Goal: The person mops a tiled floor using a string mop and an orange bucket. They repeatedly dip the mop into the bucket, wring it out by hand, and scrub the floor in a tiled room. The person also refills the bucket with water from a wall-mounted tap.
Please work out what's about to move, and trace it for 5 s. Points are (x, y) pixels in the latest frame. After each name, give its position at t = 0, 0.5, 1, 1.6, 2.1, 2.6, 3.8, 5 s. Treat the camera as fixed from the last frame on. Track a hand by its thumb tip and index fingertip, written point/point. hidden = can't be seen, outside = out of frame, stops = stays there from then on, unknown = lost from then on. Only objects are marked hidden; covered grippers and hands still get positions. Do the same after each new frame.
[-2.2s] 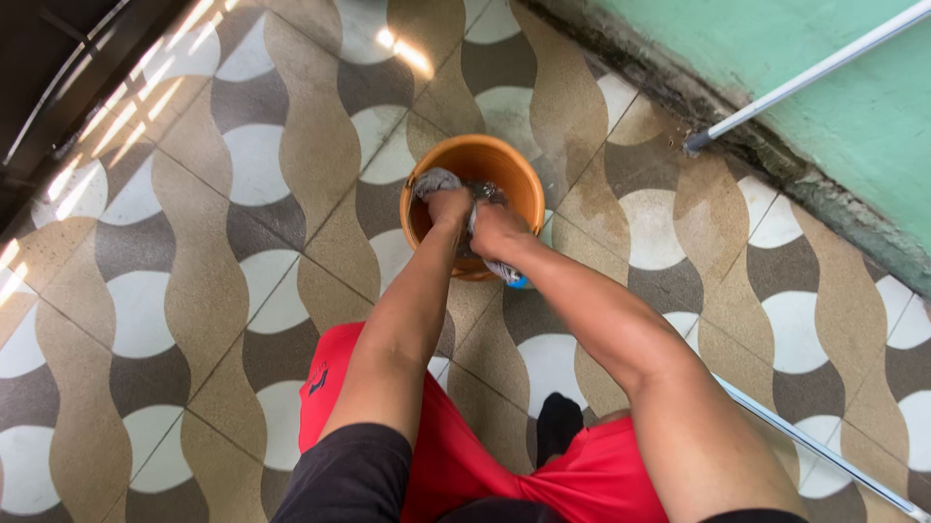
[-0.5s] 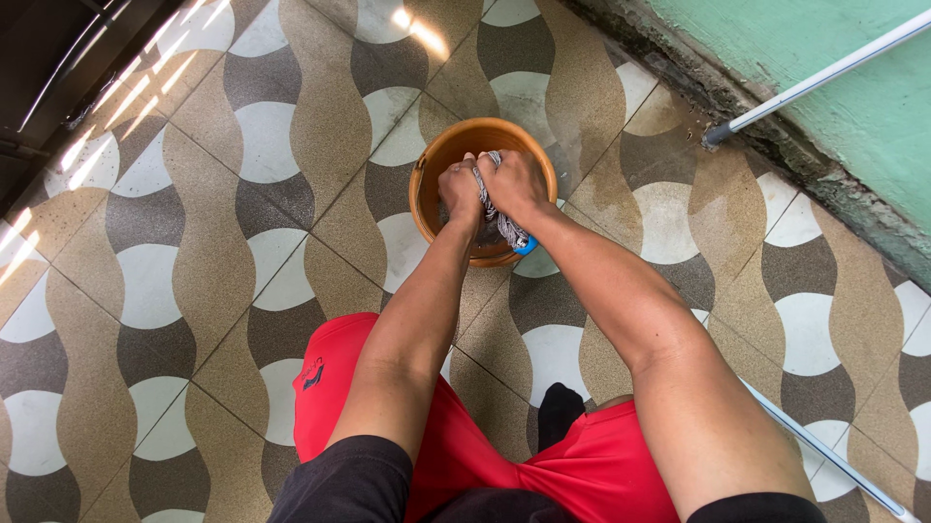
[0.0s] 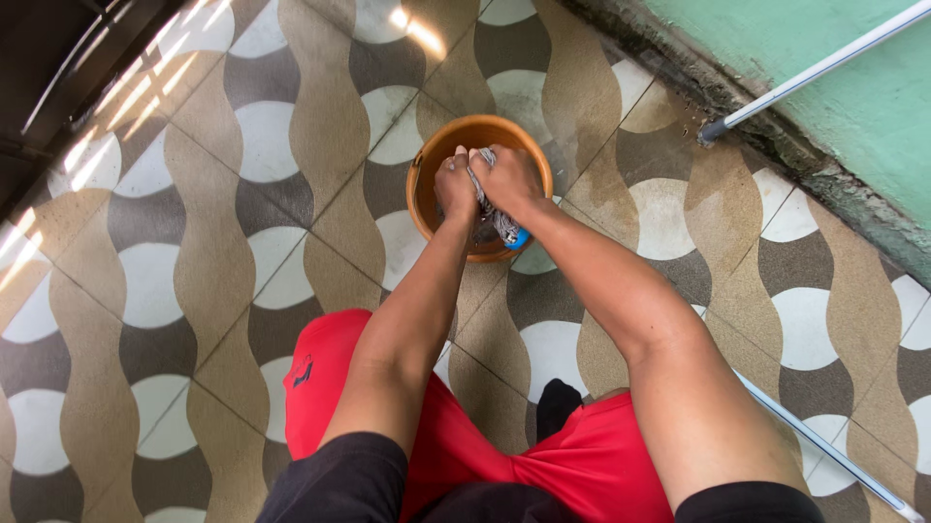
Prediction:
orange plastic bucket: (479, 187) (479, 187) (447, 196) (263, 147) (155, 103) (90, 28) (518, 107) (599, 172)
string mop with blue and white handle: (745, 384) (804, 383) (592, 216) (592, 216) (592, 216) (592, 216) (592, 216) (891, 350)
left hand: (460, 148)/(468, 160) (447, 180)/(406, 154) (384, 208)/(375, 205) (194, 190)/(209, 186) (113, 224)/(130, 216) (96, 237)/(119, 230) (469, 172)/(447, 158) (612, 231)/(573, 208)
right hand: (474, 159)/(485, 164) (616, 174)/(638, 171) (494, 197)/(505, 197) (261, 100)/(270, 104) (90, 95)/(93, 69) (71, 100)/(43, 75) (656, 181)/(658, 181) (914, 342)/(905, 348)

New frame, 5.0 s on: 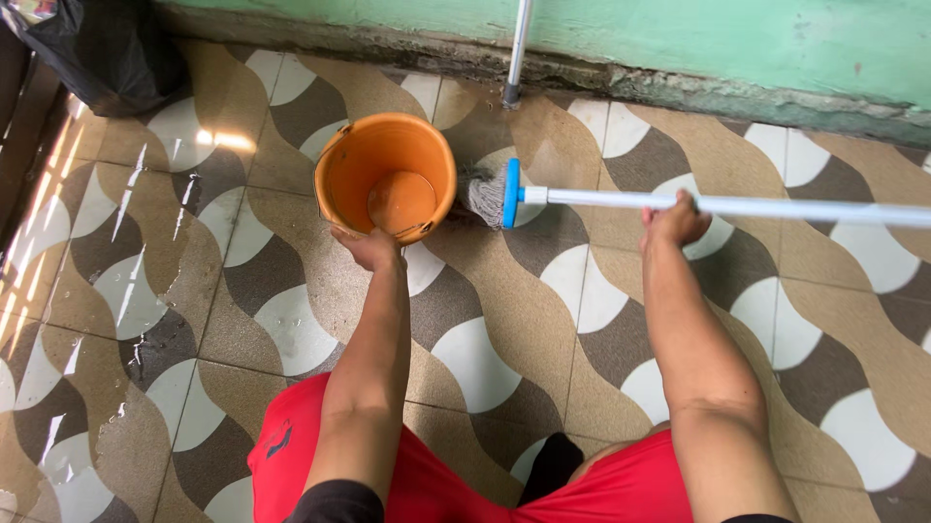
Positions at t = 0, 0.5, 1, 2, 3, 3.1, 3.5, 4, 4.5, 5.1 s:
orange plastic bucket: (386, 180) (457, 165) (549, 137) stops
string mop with blue and white handle: (698, 205) (715, 54) outside hidden hidden hidden hidden hidden hidden hidden
left hand: (377, 231)/(331, 228) (432, 227)/(381, 220) (513, 224)/(493, 204) unknown
right hand: (684, 190)/(687, 199) outside outside unknown

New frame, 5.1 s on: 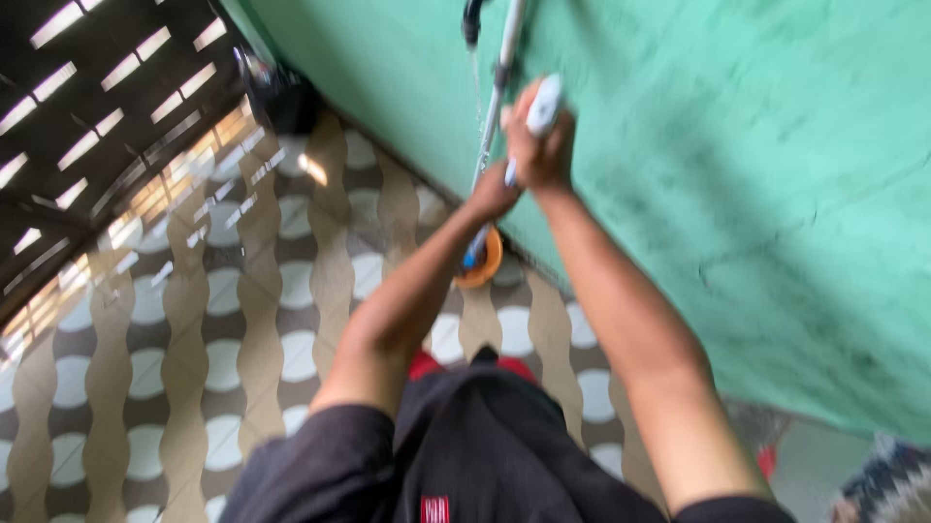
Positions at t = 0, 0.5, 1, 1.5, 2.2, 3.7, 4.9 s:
string mop with blue and white handle: (512, 174) (494, 212) (610, 87) (534, 191) (521, 178) (543, 157) (513, 225)
left hand: (530, 170)/(527, 156) (505, 224)/(496, 206) (627, 112)/(602, 91) (547, 197)/(536, 172) (536, 186)/(536, 150) (560, 167)/(552, 123) (529, 226)/(522, 200)
right hand: (511, 108)/(523, 113) (496, 160)/(507, 165) outside (540, 123)/(549, 145) (514, 130)/(526, 153) (543, 84)/(558, 112) (507, 178)/(519, 193)

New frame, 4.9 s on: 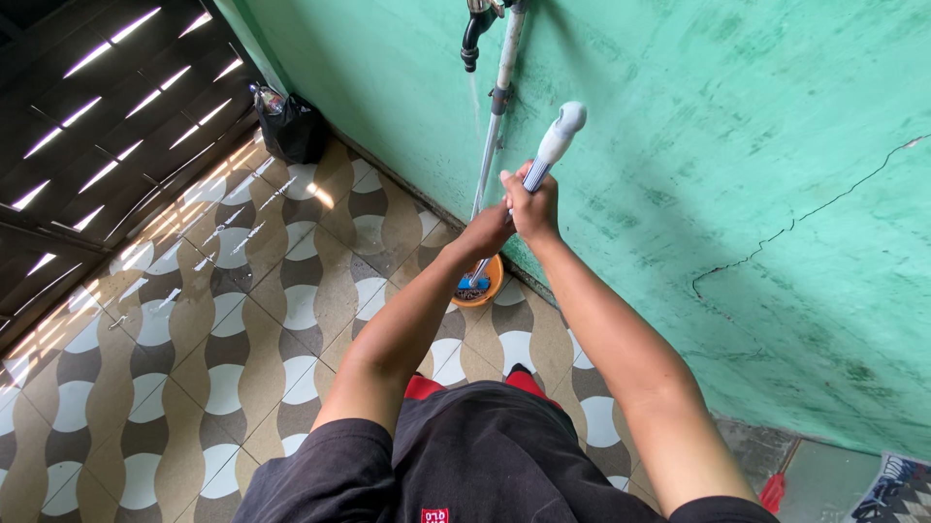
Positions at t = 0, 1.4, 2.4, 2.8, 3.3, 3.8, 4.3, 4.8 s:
string mop with blue and white handle: (512, 214) (509, 230) (508, 184) (504, 198) (503, 169) (513, 167) (507, 202) (528, 147)
left hand: (527, 218)/(522, 195) (524, 241)/(519, 227) (519, 199)/(502, 193) (525, 195)/(520, 185) (523, 164)/(517, 164) (523, 173)/(519, 166) (526, 188)/(522, 181) (551, 151)/(543, 131)
right hand: (507, 166)/(518, 180) (513, 201)/(519, 212) (546, 63)/(546, 89) (504, 137)/(514, 148) (502, 97)/(513, 107) (503, 100)/(523, 113) (496, 140)/(513, 145) (536, 59)/(555, 62)

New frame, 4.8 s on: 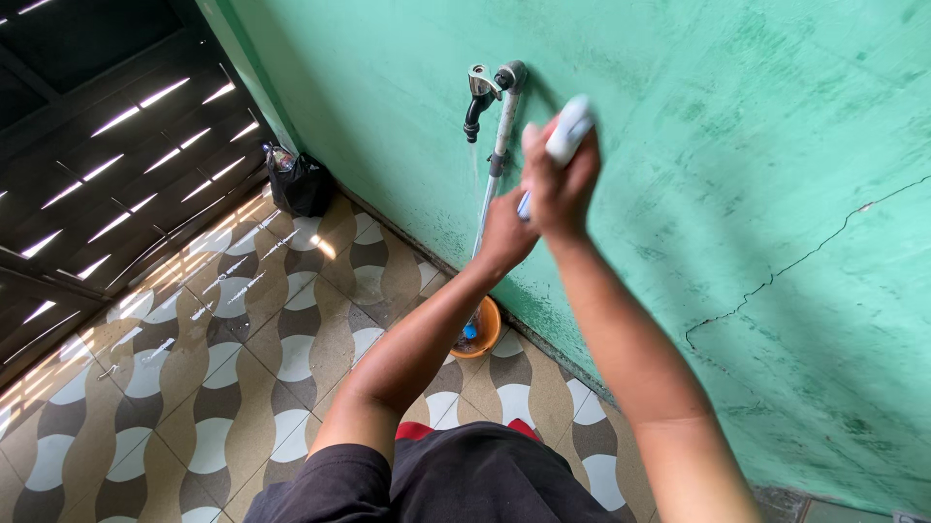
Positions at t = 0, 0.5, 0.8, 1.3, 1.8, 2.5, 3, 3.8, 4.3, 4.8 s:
string mop with blue and white handle: (525, 208) (540, 191) (530, 230) (544, 192) (492, 273) (502, 271) (541, 224) (538, 229) (526, 234) (502, 279)
left hand: (545, 210)/(538, 193) (553, 194)/(550, 177) (539, 236)/(538, 212) (563, 186)/(536, 182) (514, 263)/(505, 251) (521, 269)/(514, 257) (558, 222)/(553, 198) (562, 225)/(553, 205) (549, 233)/(542, 215) (516, 273)/(509, 262)
right hand: (531, 139)/(547, 142) (548, 114)/(553, 122) (530, 171)/(546, 183) (569, 94)/(566, 122) (489, 225)/(493, 235) (502, 227)/(506, 233) (545, 146)/(558, 159) (545, 152)/(554, 164) (530, 171)/(539, 184) (494, 239)/(502, 248)

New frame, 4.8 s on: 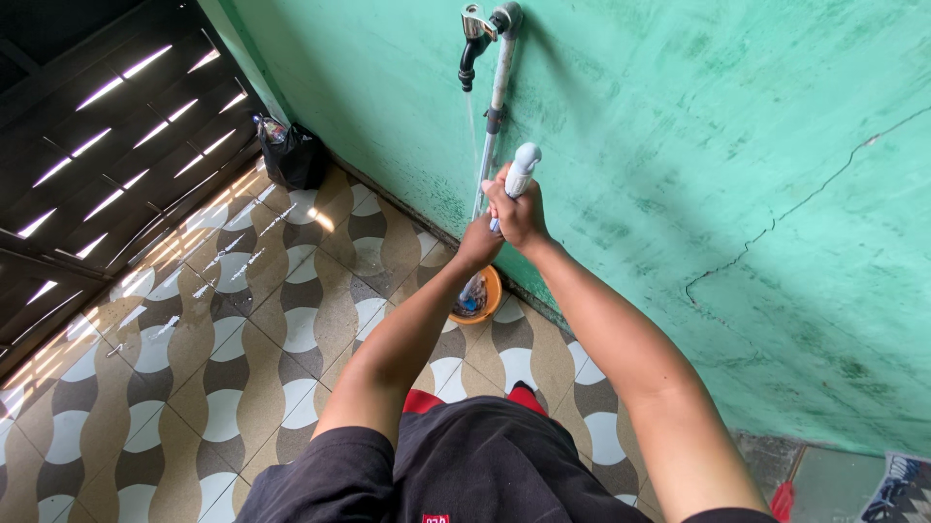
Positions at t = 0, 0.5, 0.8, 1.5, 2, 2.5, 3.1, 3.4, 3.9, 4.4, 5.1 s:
string mop with blue and white handle: (496, 224) (518, 162) (491, 214) (493, 217) (518, 159) (508, 182) (495, 223) (526, 144) (507, 191) (496, 220) (520, 168)
left hand: (510, 221)/(503, 212) (533, 165)/(530, 156) (510, 217)/(505, 213) (510, 217)/(503, 214) (536, 163)/(529, 143) (524, 188)/(518, 177) (520, 204)/(515, 193) (548, 153)/(540, 133) (528, 198)/(520, 189) (518, 212)/(511, 204) (543, 169)/(533, 163)
right hand: (485, 177)/(494, 186) (516, 71)/(529, 89) (486, 170)/(497, 180) (489, 170)/(495, 182) (516, 76)/(526, 87) (504, 110)/(511, 123) (493, 157)/(495, 170) (522, 64)/(535, 81) (504, 133)/(513, 145) (493, 164)/(500, 178) (516, 101)/(526, 121)

